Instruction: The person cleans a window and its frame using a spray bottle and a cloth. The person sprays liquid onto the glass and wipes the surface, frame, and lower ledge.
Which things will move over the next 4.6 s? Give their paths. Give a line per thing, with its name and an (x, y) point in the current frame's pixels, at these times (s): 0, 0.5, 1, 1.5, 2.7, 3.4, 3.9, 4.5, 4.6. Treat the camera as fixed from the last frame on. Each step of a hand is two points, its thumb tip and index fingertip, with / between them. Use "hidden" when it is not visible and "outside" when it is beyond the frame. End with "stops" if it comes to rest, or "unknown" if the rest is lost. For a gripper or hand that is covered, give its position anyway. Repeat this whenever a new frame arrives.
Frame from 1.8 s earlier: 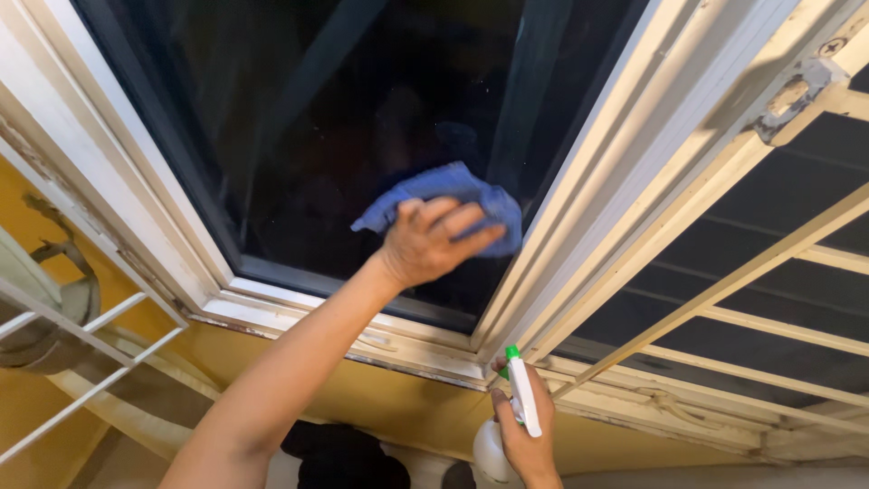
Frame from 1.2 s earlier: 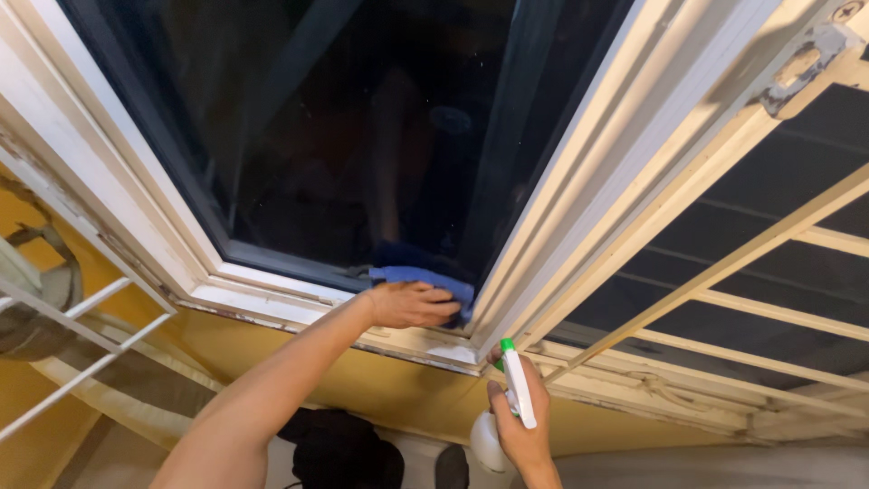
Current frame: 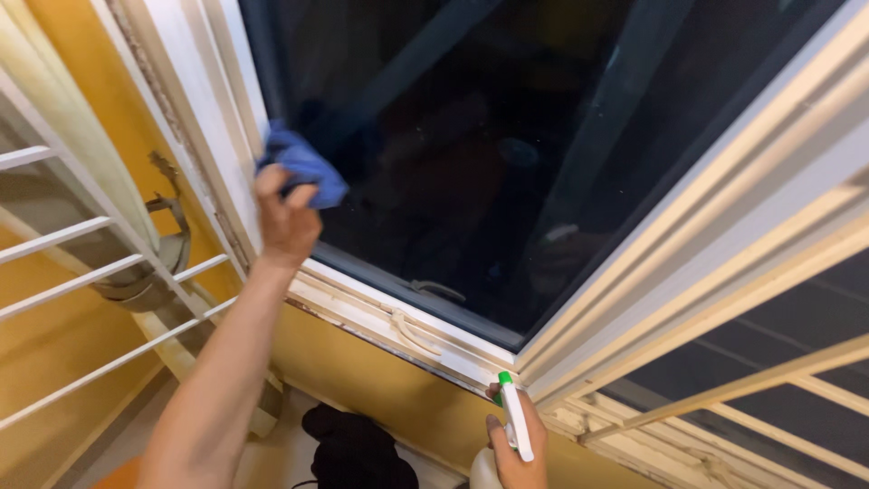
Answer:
blue cloth: (304, 166) (332, 250) (406, 266) (366, 167) (312, 272) (536, 239) (473, 307) (461, 229) (512, 268)
white spray bottle with green nozzle: (502, 441) (498, 439) (488, 450) (487, 450) (476, 445) (505, 461) (515, 470) (506, 457) (506, 454)
left hand: (309, 189)/(313, 185) (362, 259)/(339, 246) (360, 244)/(363, 234) (295, 133)/(295, 122) (324, 275)/(293, 273) (546, 252)/(567, 243) (479, 334)/(507, 342) (482, 258)/(481, 243) (516, 311)/(542, 321)
right hand: (493, 418)/(496, 386) (487, 419)/(489, 384) (475, 436)/(472, 399) (474, 448)/(469, 409) (462, 452)/(455, 423) (492, 456)/(492, 419) (505, 458)/(505, 420) (495, 448)/(496, 413) (494, 447)/(497, 411)

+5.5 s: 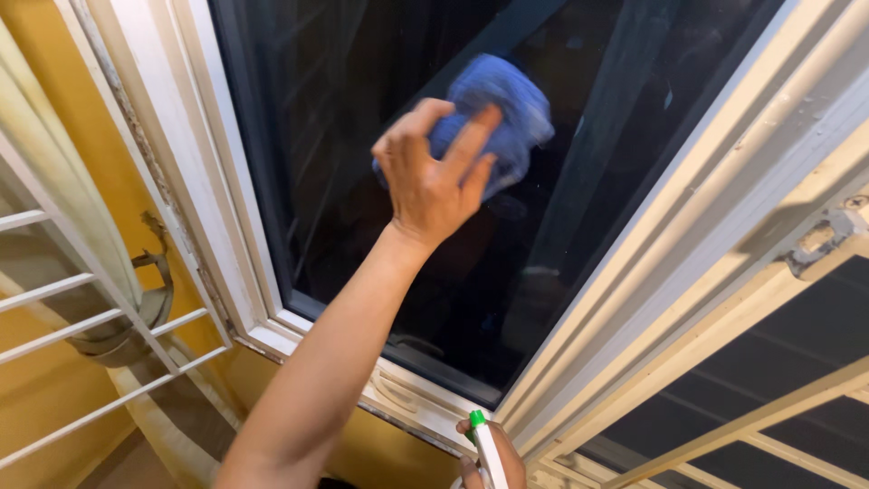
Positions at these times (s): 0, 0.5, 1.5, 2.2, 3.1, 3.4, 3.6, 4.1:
blue cloth: (475, 125) (492, 262) outside (414, 28) outside outside outside outside
white spray bottle with green nozzle: (486, 456) (492, 461) (465, 413) (591, 223) (553, 168) (551, 175) (553, 188) (541, 200)
left hand: (488, 147)/(490, 111) (500, 270)/(530, 270) outside (425, 86)/(394, 23) outside outside outside outside
right hand: (468, 462)/(471, 419) (470, 456)/(474, 416) (465, 430)/(468, 396) (602, 139)/(605, 72) (566, 86)/(574, 21) (561, 96)/(565, 25) (558, 109)/(566, 34) (548, 128)/(549, 59)

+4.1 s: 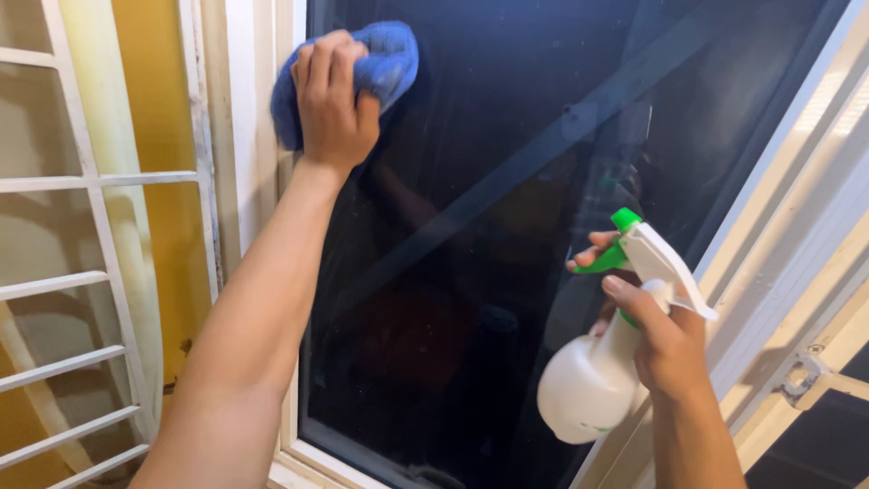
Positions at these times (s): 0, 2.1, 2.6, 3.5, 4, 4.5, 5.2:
blue cloth: (356, 82) (617, 46) (604, 182) (501, 158) (698, 65) (574, 326) (711, 114)
white spray bottle with green nozzle: (611, 342) (616, 435) (637, 453) (732, 389) outside outside outside
left hand: (372, 83)/(364, 51) (741, 56)/outside (647, 232)/(698, 213) (519, 165)/(496, 126) (754, 120)/(836, 39) (622, 394)/(647, 338) (780, 182)/(832, 113)
right hand: (616, 286)/(606, 230) (604, 392)/(590, 335) (641, 404)/(622, 343) (770, 325)/(782, 268) (819, 463)/(822, 390) (786, 469)/(786, 398) outside/(827, 470)

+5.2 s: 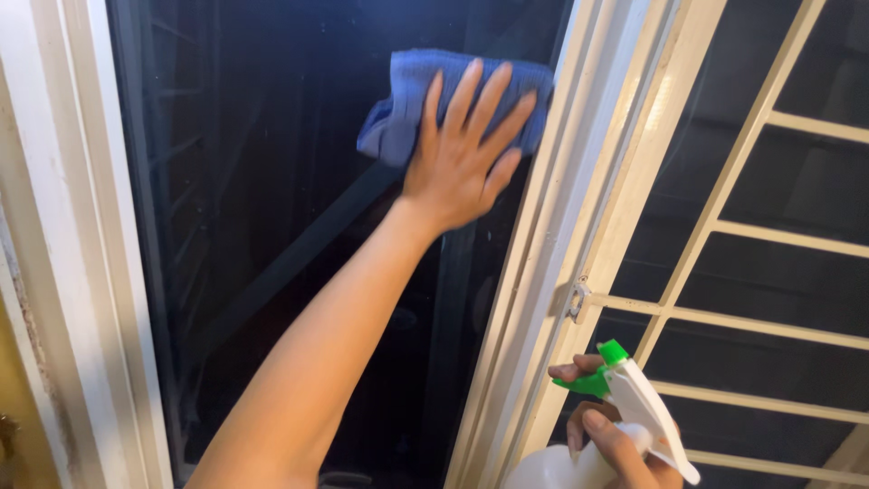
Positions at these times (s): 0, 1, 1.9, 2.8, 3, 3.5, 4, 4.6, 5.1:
blue cloth: (455, 106) (478, 25) (290, 55) (156, 53) (194, 133) (160, 193) (105, 191) (71, 112) (170, 298)
white spray bottle with green nozzle: (604, 446) (646, 456) (462, 430) (428, 403) (416, 404) (387, 413) (404, 418) (342, 425) (311, 423)
left hand: (514, 152)/(527, 96) (541, 65)/outside (358, 93)/(364, 30) (246, 59)/outside (276, 166)/(245, 110) (240, 201)/(190, 150) (183, 200)/(117, 153) (150, 106)/(60, 49) (196, 325)/(160, 274)
right hand: (588, 417)/(594, 357) (608, 435)/(612, 382) (454, 400)/(461, 333) (401, 397)/(403, 342) (396, 396)/(392, 342) (365, 411)/(362, 354) (389, 405)/(374, 362) (315, 424)/(319, 365) (298, 402)/(300, 344)

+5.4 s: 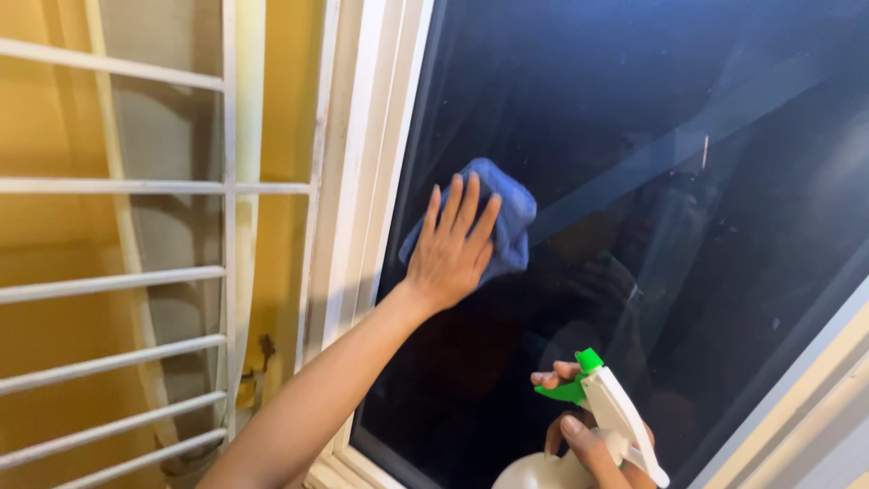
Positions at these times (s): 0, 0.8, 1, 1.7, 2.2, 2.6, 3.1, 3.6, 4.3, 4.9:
blue cloth: (475, 221) (504, 265) (532, 195) (454, 85) (418, 298) (429, 181) (562, 163) (548, 123) (466, 299) (506, 180)
white spray bottle with green nozzle: (577, 440) (577, 431) (580, 430) (586, 445) (582, 442) (591, 434) (649, 421) (618, 421) (568, 357) (585, 395)
left hand: (490, 242)/(495, 197) (531, 297)/(547, 262) (550, 225)/(582, 193) (451, 84)/(460, 28) (432, 315)/(425, 279) (445, 188)/(437, 142) (588, 219)/(611, 158) (558, 162)/(594, 110) (496, 331)/(492, 286) (529, 207)/(487, 151)
right hand: (570, 419)/(574, 363) (558, 423)/(564, 364) (553, 422)/(555, 371) (571, 427)/(570, 373) (560, 430)/(557, 369) (565, 424)/(565, 368) (636, 400)/(641, 335) (601, 406)/(603, 343) (567, 296)/(565, 246) (587, 339)/(582, 292)

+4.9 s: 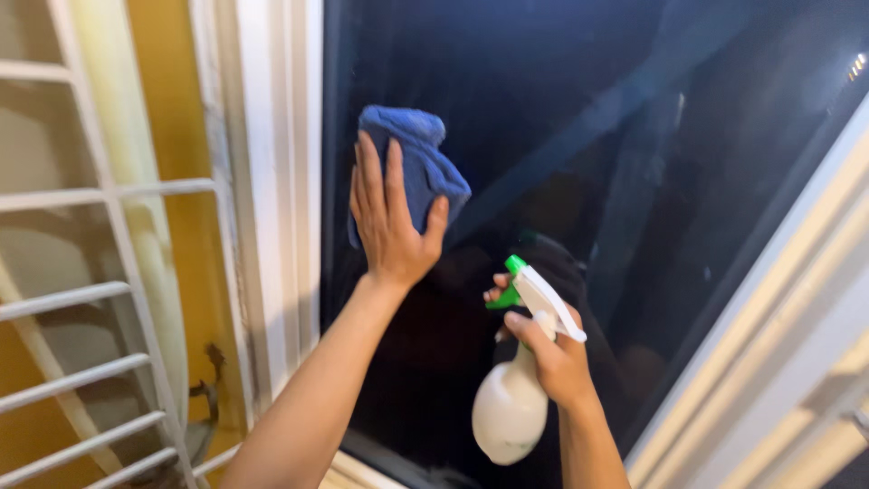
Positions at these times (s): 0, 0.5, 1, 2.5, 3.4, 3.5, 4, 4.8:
blue cloth: (411, 170) (640, 311) (741, 445) outside outside outside outside (443, 441)
white spray bottle with green nozzle: (519, 374) (585, 420) outside (417, 369) (357, 424) (360, 421) (381, 412) (406, 405)
white-framed glass window sash: (543, 231) (543, 231) (543, 231) (543, 231) (399, 256) (399, 255) (433, 267) (497, 275)
left hand: (440, 194)/(385, 143) (603, 392)/(594, 307) outside/(677, 439) (451, 361)/(486, 336) (386, 427)/(410, 412) (387, 425)/(412, 410) (407, 410)/(436, 390) (431, 392)/(449, 375)
right hand: (514, 318)/(506, 272) (597, 375)/(642, 325) (678, 481)/(703, 445) outside outside/(417, 483) (410, 483)/(418, 477) (415, 474)/(418, 470) (461, 405)/(466, 404)

